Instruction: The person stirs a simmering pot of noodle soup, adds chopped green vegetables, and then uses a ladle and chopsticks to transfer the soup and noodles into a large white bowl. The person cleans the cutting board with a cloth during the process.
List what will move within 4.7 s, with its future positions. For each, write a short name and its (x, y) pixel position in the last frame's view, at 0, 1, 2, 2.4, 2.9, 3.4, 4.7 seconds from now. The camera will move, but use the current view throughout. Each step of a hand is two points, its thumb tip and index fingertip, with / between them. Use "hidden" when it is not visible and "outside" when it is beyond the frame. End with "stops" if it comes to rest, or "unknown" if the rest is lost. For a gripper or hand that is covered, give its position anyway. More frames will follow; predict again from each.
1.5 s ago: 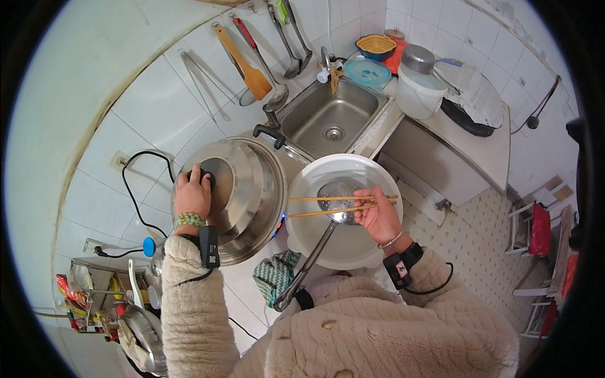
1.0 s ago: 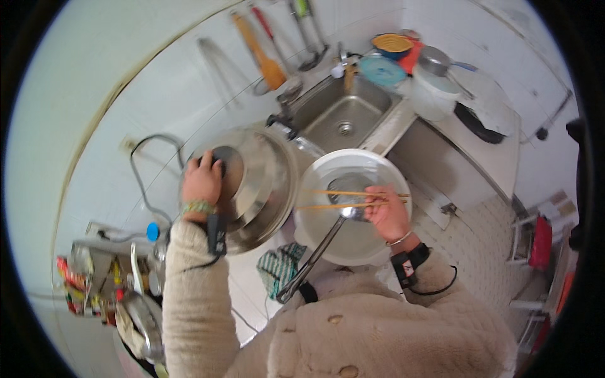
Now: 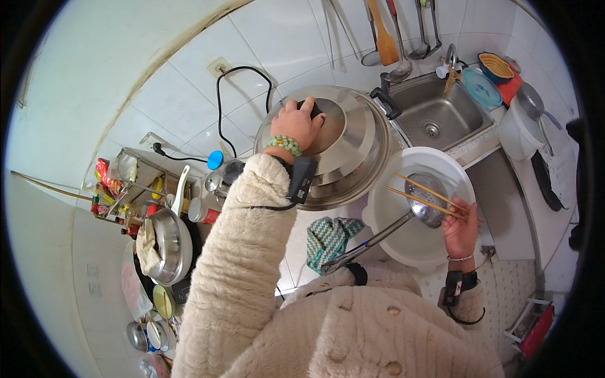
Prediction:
steel wok lid with black knob: (326, 144) (325, 137) (203, 249) (254, 265) (259, 258) (253, 253) (252, 256)
pair of wooden chopsticks: (430, 197) (432, 199) (358, 159) (308, 153) (316, 151) (324, 135) (345, 128)
left hand: (320, 116)/(311, 100) (294, 99)/(284, 86) (170, 262)/(179, 252) (221, 261)/(212, 251) (245, 264)/(236, 248) (241, 259)/(231, 242) (243, 305)/(234, 295)
right hand: (475, 203)/(458, 201) (479, 207)/(461, 203) (356, 143)/(358, 152) (301, 151)/(298, 153) (306, 144)/(307, 147) (314, 130)/(316, 134) (341, 119)/(340, 125)

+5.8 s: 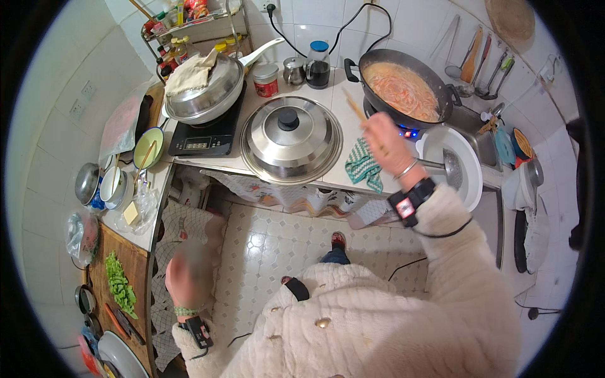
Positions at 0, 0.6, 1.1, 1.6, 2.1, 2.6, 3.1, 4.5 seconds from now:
pile of chopped leafy greens: (120, 283) (120, 283) (120, 283) (119, 282) (117, 282) (97, 283) (107, 209) (395, 87)
left hand: (193, 269)/(182, 258) (182, 296)/(174, 290) (147, 308)/(133, 318) (131, 286)/(119, 295) (117, 281)/(116, 282) (99, 285)/(95, 284) (115, 227)/(107, 214) (252, 79)/(276, 69)
right hand: (368, 135)/(365, 127) (360, 148)/(351, 137) (162, 239)/(149, 231) (116, 260)/(111, 254) (118, 280)/(115, 278) (99, 281)/(95, 277) (117, 221)/(111, 207) (341, 74)/(334, 69)

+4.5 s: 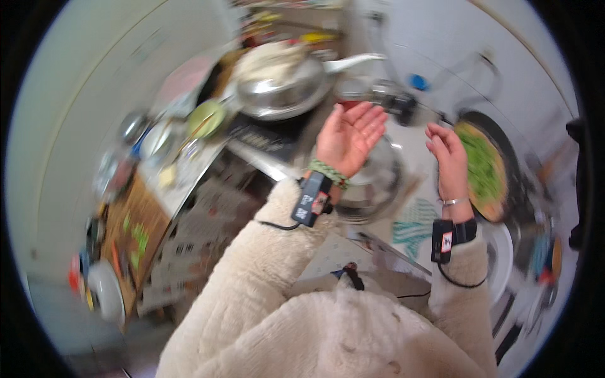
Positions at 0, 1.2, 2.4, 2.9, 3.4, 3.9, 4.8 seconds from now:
small handful of green leaf scraps: (137, 241) (136, 233) (136, 242) (138, 249) (150, 272) (179, 246) hidden
green and white striped cloth: (414, 225) (414, 225) (414, 225) (414, 225) (414, 225) (414, 225) (433, 222)
left hand: (338, 105)/(370, 105) (160, 238)/(144, 234) (152, 248)/(150, 244) (172, 264)/(174, 259) (167, 264)/(170, 258) (201, 231)/(212, 230) (423, 221)/(429, 212)
right hand: (436, 140)/(430, 129) (134, 229)/(130, 221) (149, 238)/(145, 233) (155, 251)/(151, 247) (168, 275)/(164, 273) (197, 252)/(194, 246) (507, 189)/(512, 178)

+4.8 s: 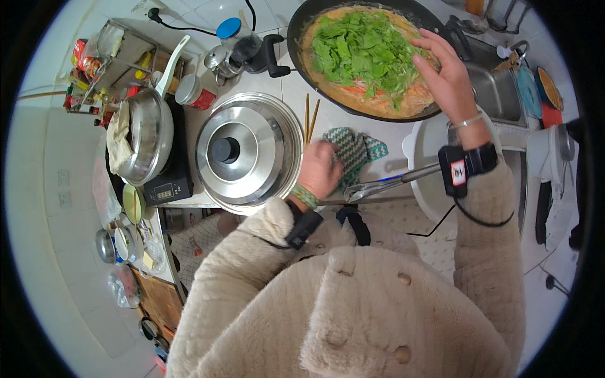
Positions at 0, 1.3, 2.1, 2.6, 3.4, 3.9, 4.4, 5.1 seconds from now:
green and white striped cloth: (352, 153) (171, 293) (177, 318) (172, 291) (185, 290) (181, 309) (170, 287) (200, 336)
cleaver with patterned blade: (185, 333) (185, 333) (177, 334) (174, 337) stops
left hand: (337, 163)/(336, 148) (193, 335)/(185, 335) (194, 337)/(189, 342) (195, 342)/(190, 345) (220, 349)/(216, 348) (229, 351)/(227, 350) stops
right hand: (418, 60)/(417, 40) (166, 288)/(154, 278) (186, 320)/(183, 322) (174, 294)/(166, 289) (190, 290)/(183, 293) (191, 312)/(179, 308) (169, 289)/(165, 289) (203, 328)/(202, 332)

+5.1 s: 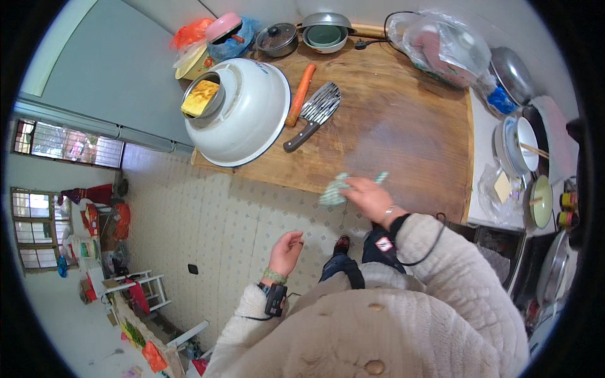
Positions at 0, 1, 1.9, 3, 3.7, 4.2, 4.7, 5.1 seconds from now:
green and white striped cloth: (342, 190) (463, 376) hidden hidden (465, 377) stops
long orange carrot: (301, 94) (301, 94) (313, 69) (319, 89) hidden hidden hidden hidden
left hand: (300, 243)/(301, 235) (453, 292)/(455, 285) (316, 80)/(318, 69) (409, 189)/(413, 184) outside outside (482, 364)/(482, 364) (483, 354)/(487, 351)
right hand: (358, 200)/(347, 192) (448, 374)/(456, 377) (463, 321)/(464, 317) (434, 326)/(438, 320) outside outside outside outside

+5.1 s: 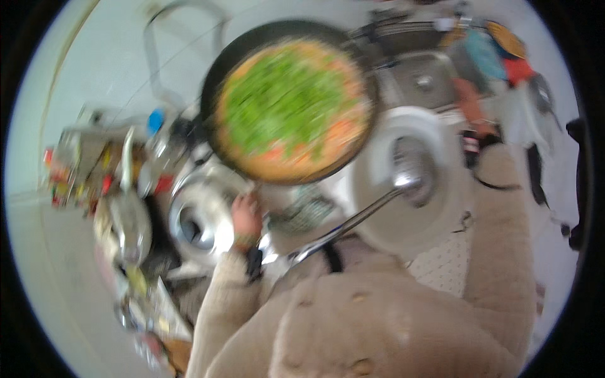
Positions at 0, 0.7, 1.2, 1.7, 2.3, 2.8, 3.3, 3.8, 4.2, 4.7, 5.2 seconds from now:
pair of wooden chopsticks: (256, 197) (257, 185) (226, 238) (342, 70) (293, 98) (299, 91) (345, 55) (381, 74) (286, 97) (279, 133) (314, 127)
pile of chopped leafy greens: (284, 101) (284, 101) (284, 101) (284, 101) (269, 113) (270, 111) (283, 105) (284, 107) (271, 103) (279, 106) (273, 107)
left hand: (259, 206)/(254, 196) (266, 196)/(261, 192) (231, 225)/(237, 213) (234, 236)/(237, 225) (230, 245)/(231, 235) (229, 244)/(230, 236) (227, 244)/(228, 236) (219, 237)/(219, 231) (201, 133)/(199, 123) (207, 118)/(209, 109) (206, 118)/(207, 108)
right hand: (459, 98)/(453, 83) (330, 197)/(317, 185) (262, 249)/(257, 246) (330, 64)/(328, 67) (283, 92)/(282, 97) (289, 87)/(290, 93) (339, 51)/(336, 58) (370, 49)/(371, 64) (291, 83)/(288, 90) (286, 131)/(290, 129) (312, 131)/(311, 128)

